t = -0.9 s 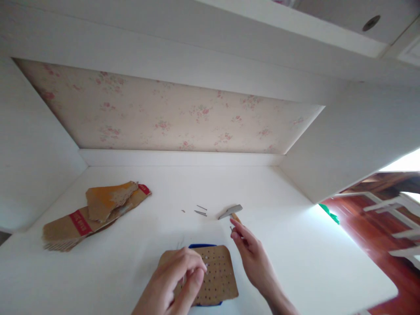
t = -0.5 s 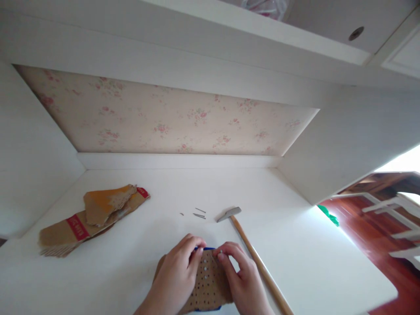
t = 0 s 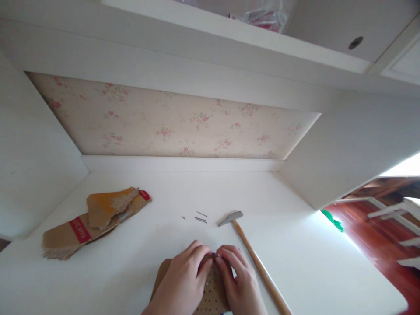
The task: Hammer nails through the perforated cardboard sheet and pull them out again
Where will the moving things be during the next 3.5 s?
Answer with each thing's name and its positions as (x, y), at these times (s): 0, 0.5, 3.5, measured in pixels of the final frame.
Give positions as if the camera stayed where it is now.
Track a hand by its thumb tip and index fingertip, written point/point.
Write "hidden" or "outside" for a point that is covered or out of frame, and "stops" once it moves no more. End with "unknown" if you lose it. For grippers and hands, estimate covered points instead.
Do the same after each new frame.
hammer with wooden handle: (249, 248) (249, 248) (255, 263)
left hand: (207, 258)/(214, 259) (217, 260)/(228, 257) (215, 252)/(219, 264)
right hand: (220, 260)/(213, 259) (220, 260)/(213, 263) (238, 285)/(242, 289)

